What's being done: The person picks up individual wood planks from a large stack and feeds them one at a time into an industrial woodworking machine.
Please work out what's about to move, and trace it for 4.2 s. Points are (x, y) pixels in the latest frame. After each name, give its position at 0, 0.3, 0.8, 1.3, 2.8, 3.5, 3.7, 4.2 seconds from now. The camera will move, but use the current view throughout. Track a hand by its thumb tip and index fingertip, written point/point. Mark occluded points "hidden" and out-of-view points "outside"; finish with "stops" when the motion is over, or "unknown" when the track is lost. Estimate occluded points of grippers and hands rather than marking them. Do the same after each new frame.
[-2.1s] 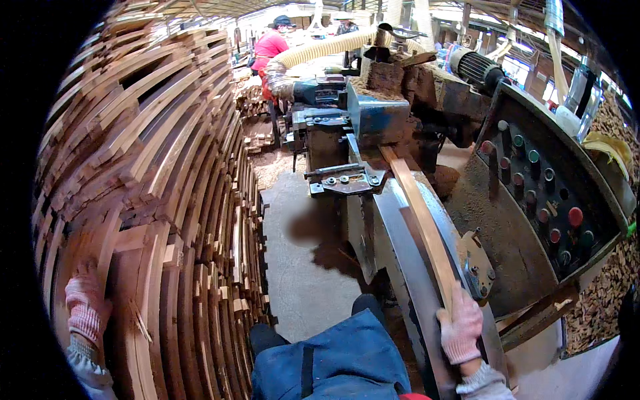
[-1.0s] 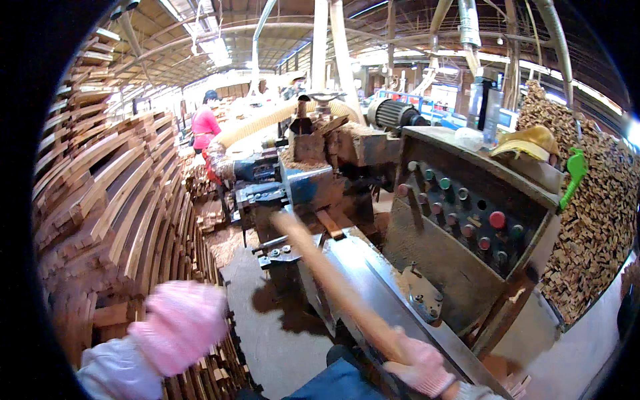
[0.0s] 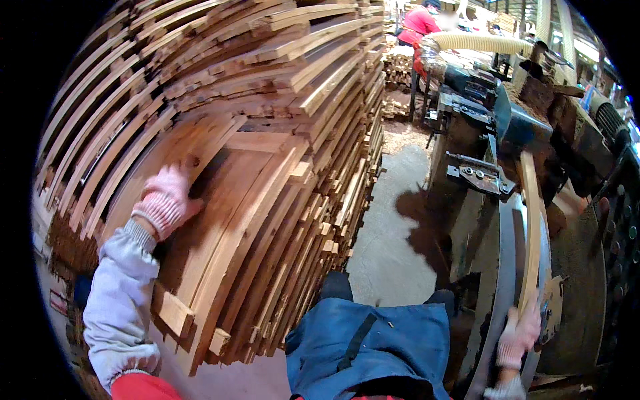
curved wood plank: (533, 232) (531, 242) (541, 201) (541, 201) hidden hidden hidden hidden
curved wood plank: (187, 182) (189, 173) (280, 164) (526, 292) (530, 244) (533, 173) hidden hidden
curved wood plank: hidden hidden hidden hidden (209, 154) (425, 140) (509, 242) (566, 180)
left hand: (196, 208)/(188, 156) (182, 191)/(183, 159) (338, 203)/(354, 188) (270, 120)/(285, 88) (161, 199)/(176, 153) (452, 207)/(462, 201) (478, 204)/(501, 196) (178, 170)/(165, 146)
right hand: (515, 312)/(538, 291) (521, 314)/(534, 291) (482, 229)/(491, 194) (497, 370)/(528, 350) (520, 303)/(524, 280) (455, 279)/(481, 224) (479, 341)/(515, 313) (537, 245)/(561, 232)

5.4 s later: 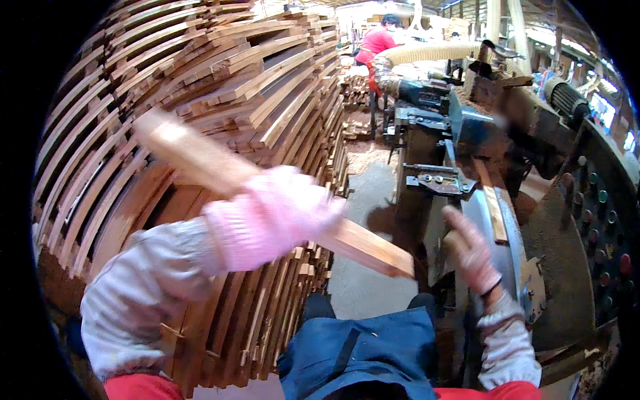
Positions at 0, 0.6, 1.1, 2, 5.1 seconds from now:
curved wood plank: (270, 200) (512, 247) (485, 176) (491, 192) hidden
curved wood plank: hidden hidden (132, 212) (201, 208) hidden
left hand: (313, 224)/(332, 206) (224, 139)/(236, 117) (129, 237)/(116, 211) (185, 219)/(195, 187) (204, 212)/(218, 187)
right hand: (447, 242)/(450, 210) (490, 332)/(518, 308) (482, 235)/(500, 215) (475, 224)/(477, 207) (475, 217)/(479, 203)

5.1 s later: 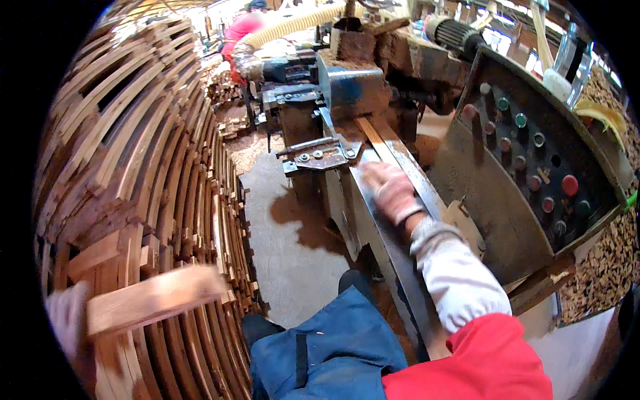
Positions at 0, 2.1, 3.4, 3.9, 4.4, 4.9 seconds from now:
curved wood plank: (135, 305) (355, 140) hidden hidden hidden hidden
curved wood plank: hidden (125, 288) (383, 181) (390, 154) (308, 178) hidden
curved wood plank: hidden hidden (64, 329) (70, 345) (194, 219) (420, 207)
left hand: (99, 307)/(94, 279) (149, 288)/(153, 258) (70, 334)/(62, 324) (91, 353)/(71, 321) (244, 249)/(243, 237) (78, 285)/(70, 273)
right hand: (364, 183)/(363, 166) (293, 249)/(280, 202) (432, 269)/(439, 239) (417, 187)/(416, 178) (337, 308)/(329, 246) (449, 302)/(462, 269)

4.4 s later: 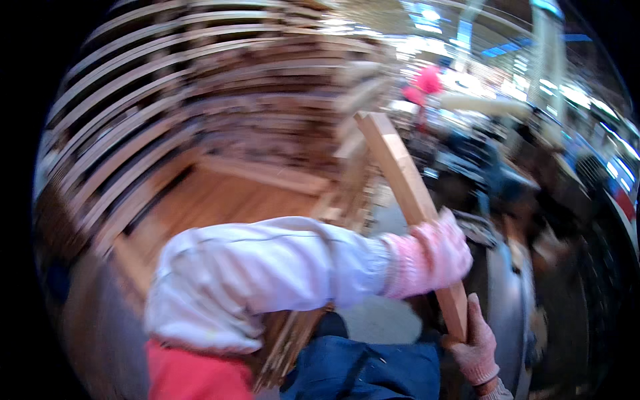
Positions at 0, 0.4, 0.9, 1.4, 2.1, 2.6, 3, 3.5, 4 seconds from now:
curved wood plank: (422, 220) (524, 307) (538, 230) (521, 300) (536, 247) hidden hidden hidden hidden
curved wood plank: (140, 198) (160, 182) (166, 177) (210, 184) (457, 229) (537, 295) (549, 224) (520, 299) (516, 268)
short wood spacer stick: (132, 265) (132, 265) (132, 265) (132, 265) (132, 265) (132, 265) (132, 265) (129, 297) (185, 262)
left hand: (444, 263)/(450, 255) (215, 171)/(213, 157) (182, 174)/(180, 166) unknown
right hand: (448, 342)/(474, 296) (497, 390)/(522, 368) (519, 284)/(539, 270) (503, 366)/(512, 348) (451, 336)/(474, 292) (500, 365)/(528, 344) (519, 271)/(536, 256) (505, 359)/(515, 338) (490, 257)/(491, 239)

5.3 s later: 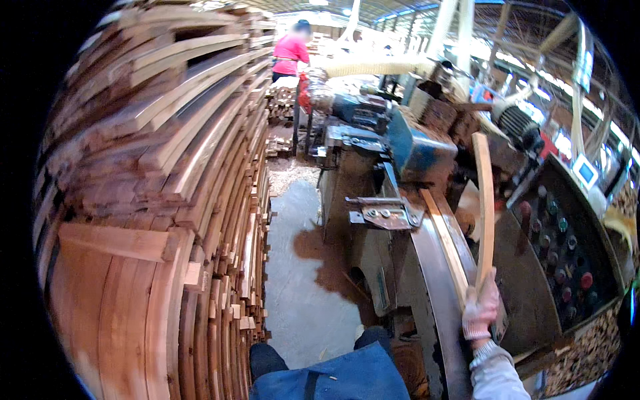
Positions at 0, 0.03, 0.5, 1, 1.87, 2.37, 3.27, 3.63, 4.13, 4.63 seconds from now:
curved wood plank: (486, 212) (487, 202) (455, 266) (453, 231) (464, 210) hidden hidden hidden hidden hidden
curved wood plank: hidden hidden hidden (62, 298) (457, 315) (481, 199) (454, 243) (467, 243) (467, 243) hidden
short wood spacer stick: (115, 241) (115, 241) (115, 241) (115, 241) (113, 243) (112, 244) (105, 291) hidden hidden hidden
curved wood plank: hidden hidden hidden hidden hidden hidden hidden (286, 316) (465, 320) (456, 175)
right hand: (470, 291)/(493, 269) (469, 279)/(492, 257) (461, 348)/(478, 321) (452, 273)/(448, 259) (454, 383)/(477, 355) (461, 272)/(482, 251) (448, 290)/(445, 278) (404, 304)/(408, 268) (457, 390)/(486, 360) (446, 254)/(466, 234)

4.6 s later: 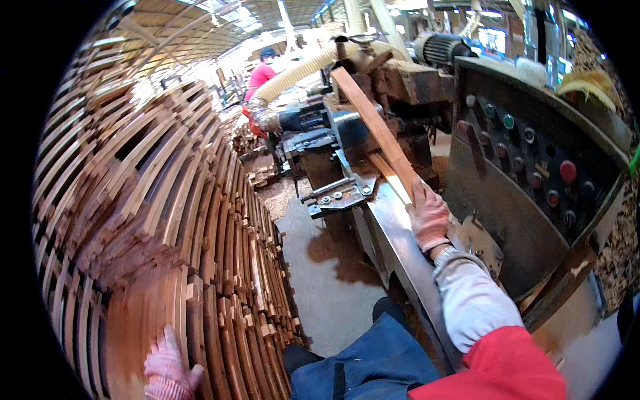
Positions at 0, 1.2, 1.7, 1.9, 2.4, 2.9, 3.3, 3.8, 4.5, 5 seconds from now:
curved wood plank: (382, 135) (384, 195) (384, 195) hidden hidden hidden hidden hidden hidden hidden
curved wood plank: (172, 335) (213, 322) (433, 266) (416, 192) (381, 190) (399, 212) (378, 198) (378, 198) hidden hidden
curved wood plank: hidden hidden hidden (171, 349) (168, 348) (167, 354) (214, 318) (440, 256) (393, 193) (402, 203)
left hand: (198, 374)/(163, 329) (268, 323)/(294, 306) (252, 280)/(263, 241) (187, 338)/(163, 298) (182, 365)/(154, 324) (171, 378)/(152, 333) (262, 329)/(274, 311) (269, 278)/(279, 249) (174, 368)/(146, 337) (158, 374)/(132, 335)
right hand: (407, 211)/(417, 184) (375, 275)/(364, 238) (459, 334)/(476, 296) (444, 269)/(456, 237) (429, 254)/(431, 225) (440, 246)/(425, 230) (373, 264)/(360, 237) (467, 328)/(477, 289) (424, 262)/(431, 231) (434, 252)/(424, 237)

